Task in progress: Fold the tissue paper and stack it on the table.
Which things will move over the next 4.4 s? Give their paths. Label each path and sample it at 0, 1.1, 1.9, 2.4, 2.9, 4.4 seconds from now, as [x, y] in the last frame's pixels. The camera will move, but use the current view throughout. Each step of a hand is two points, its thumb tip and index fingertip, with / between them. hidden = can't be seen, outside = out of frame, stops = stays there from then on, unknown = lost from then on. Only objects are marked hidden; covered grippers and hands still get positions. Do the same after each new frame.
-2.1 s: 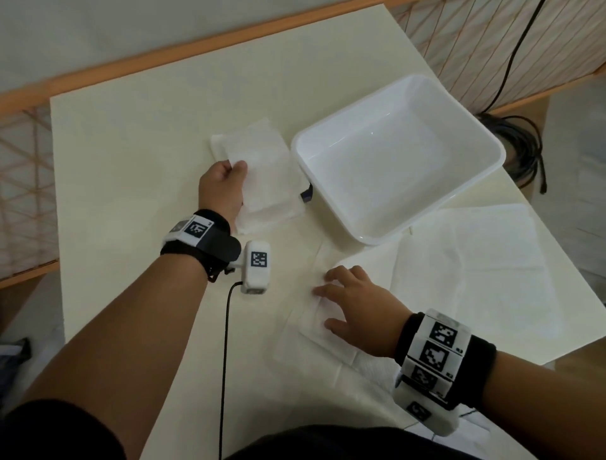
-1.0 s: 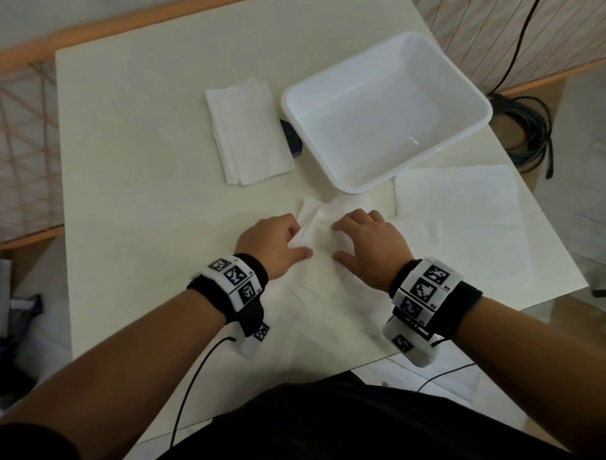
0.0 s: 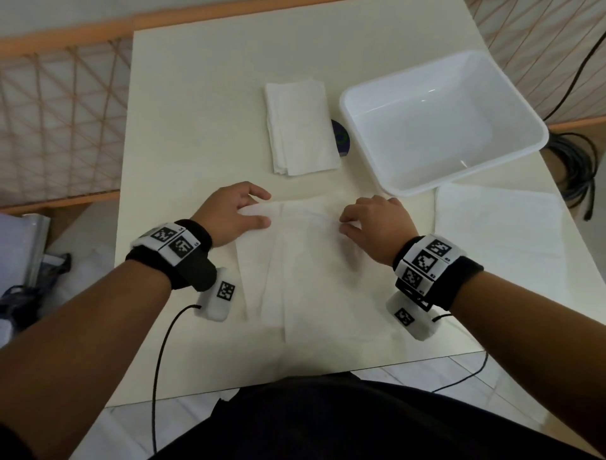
white tissue sheet: [333, 270] [318, 265] [321, 274] [320, 290] [312, 287] [300, 114]
white tissue sheet: [276, 270] [284, 231] stops
white tissue sheet: [254, 266] hidden [229, 241] stops
left hand: [271, 222]/[269, 199] [272, 257]/[283, 218] [301, 276]/[306, 241] [297, 279]/[307, 245] [285, 300]/[286, 251] [277, 113]/[281, 120]
right hand: [341, 220]/[341, 220] [322, 209]/[324, 208] [312, 269]/[312, 236] [317, 287]/[332, 232] [324, 282]/[339, 229] [317, 214]/[316, 198]

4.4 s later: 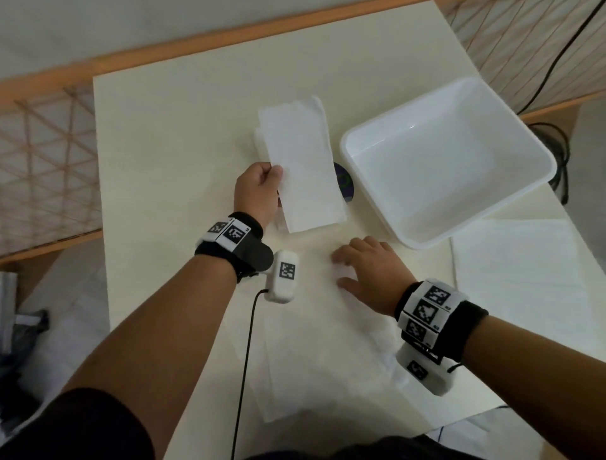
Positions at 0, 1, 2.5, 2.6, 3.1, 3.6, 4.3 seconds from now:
white tissue sheet: [327, 337] [335, 358] [321, 361] [323, 360] [335, 346] [294, 182] [300, 175]
white tissue sheet: [247, 326] [247, 326] [247, 326] [247, 326] [247, 326] [298, 326] [289, 319]
left hand: [276, 167]/[281, 173] [307, 319]/[307, 310] [314, 389]/[297, 318] [311, 364]/[293, 311] [272, 295]/[268, 267] [265, 276]/[262, 279] [256, 275]/[251, 275]
right hand: [335, 275]/[330, 255] [361, 306]/[350, 309] [327, 336]/[321, 304] [328, 335]/[325, 300] [333, 319]/[332, 317] [304, 156]/[307, 152] [284, 189]/[306, 147]

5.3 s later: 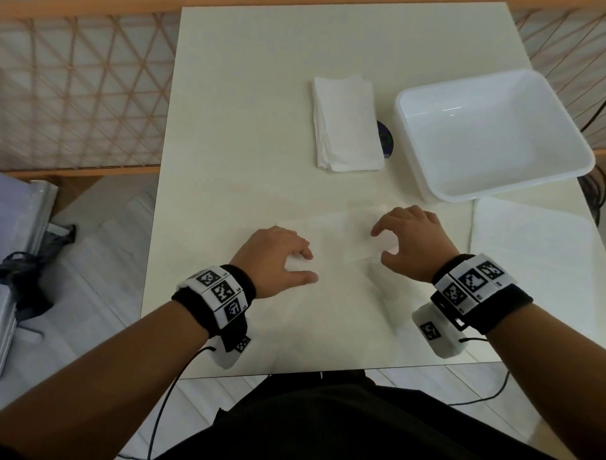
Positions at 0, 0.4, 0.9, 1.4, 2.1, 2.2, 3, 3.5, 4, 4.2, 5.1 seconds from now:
white tissue sheet: [339, 239] [332, 236] [332, 241] [352, 242] [397, 205] [401, 192] [341, 115] [356, 121] [351, 121] stops
white tissue sheet: [535, 261] [535, 261] [535, 261] [535, 261] [543, 262] [546, 265] [404, 241] [391, 237] [391, 242] [387, 249] [371, 256]
left hand: [317, 273]/[309, 257] [331, 254]/[324, 215] [310, 268]/[295, 218] [341, 234]/[332, 199] [379, 177]/[378, 179] [380, 165]/[378, 169] [320, 99]/[318, 102] [338, 104]/[331, 105] [340, 121]/[315, 107] [343, 168]/[333, 159] [319, 275]/[316, 265]
right hand: [382, 252]/[372, 233] [332, 248]/[336, 210] [356, 235]/[367, 204] [362, 230]/[358, 219] [462, 256]/[496, 243] [477, 260]/[496, 246] [357, 255]/[353, 241] [362, 237]/[355, 221] [370, 212]/[367, 191] [373, 212]/[374, 189] [360, 205]/[363, 204]

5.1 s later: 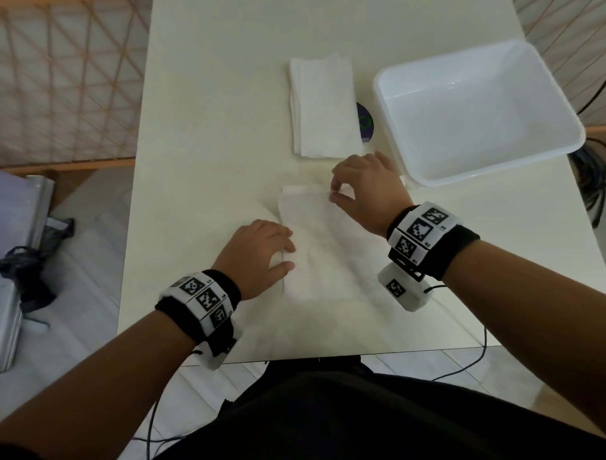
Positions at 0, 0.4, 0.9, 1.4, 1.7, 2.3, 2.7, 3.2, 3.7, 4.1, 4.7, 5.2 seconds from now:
white tissue sheet: [339, 245] [341, 272] [342, 271] [342, 271] [347, 272] [299, 143] [315, 86] [332, 106] stops
white tissue sheet: hidden [344, 233] [344, 233] [344, 233] [344, 233] [344, 233] [344, 233] [370, 162] [361, 185] [349, 253] [362, 252] [370, 255]
left hand: [292, 264]/[290, 254] [270, 238]/[264, 242] [326, 288]/[326, 244] [302, 299]/[294, 241] [320, 287]/[310, 225] [282, 128]/[277, 147] [299, 79]/[298, 92] [325, 101]/[303, 86] [332, 191]/[330, 163] [320, 264]/[320, 236] [335, 255]/[328, 216] [321, 262]/[304, 214]
right hand: [332, 193]/[336, 191] [343, 298]/[344, 294] [332, 281]/[334, 241] [368, 255]/[371, 230] [374, 244]/[367, 233] [358, 194]/[353, 187] [346, 215]/[344, 186] [354, 200]/[352, 196] [353, 207]/[350, 204] [346, 278]/[348, 267] [353, 256]/[360, 209] [369, 257]/[378, 205]

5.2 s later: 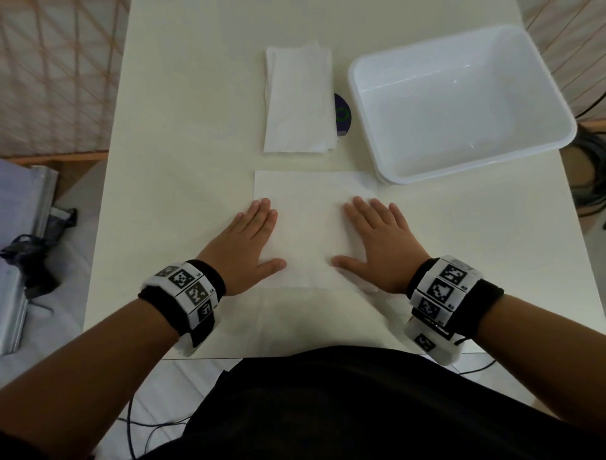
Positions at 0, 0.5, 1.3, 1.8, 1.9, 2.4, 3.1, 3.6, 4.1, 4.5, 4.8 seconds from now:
white tissue sheet: [317, 256] [308, 258] [248, 78] [297, 96] [298, 98] stops
white tissue sheet: [317, 194] [317, 194] [317, 194] [317, 194] [297, 231] [294, 227] [296, 265] [296, 264] [294, 270] [293, 267] [275, 195]
left hand: [284, 260]/[273, 210] [283, 266]/[272, 207] [238, 87]/[236, 109] [286, 103]/[277, 97] [288, 106]/[273, 91] [278, 188]/[279, 156] [276, 267]/[285, 245] [288, 277]/[294, 232] [260, 282]/[259, 228] [289, 237]/[295, 208] [270, 179]/[263, 192]
right hand: [333, 257]/[348, 202] [347, 223]/[348, 219] [315, 184]/[312, 158] [316, 188]/[313, 170] [318, 187]/[315, 177] [313, 177]/[314, 176] [313, 294]/[313, 281] [299, 276]/[312, 228] [333, 247]/[339, 223] [324, 231]/[321, 230] [326, 138]/[330, 164]

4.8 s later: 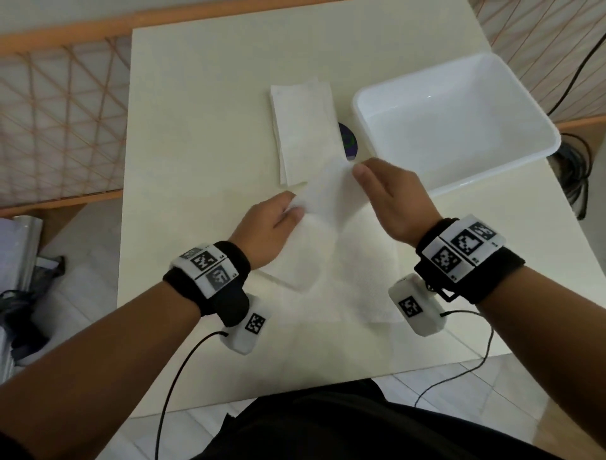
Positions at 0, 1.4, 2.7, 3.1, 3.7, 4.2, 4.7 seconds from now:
white tissue sheet: [314, 223] [310, 131] stops
white tissue sheet: [350, 275] [329, 258] [326, 299] [326, 301] [320, 301] [313, 288] [305, 234]
left hand: [301, 207]/[294, 220] [303, 130]/[275, 115] [325, 326]/[322, 277] [315, 321]/[306, 264] [299, 297]/[291, 266] [288, 260]/[286, 256] [299, 253]/[288, 249]
right hand: [357, 166]/[358, 188] [339, 211]/[340, 209] [341, 316]/[338, 279] [335, 311]/[351, 258] [324, 284]/[322, 256] [325, 260]/[328, 261] [334, 203]/[337, 216]

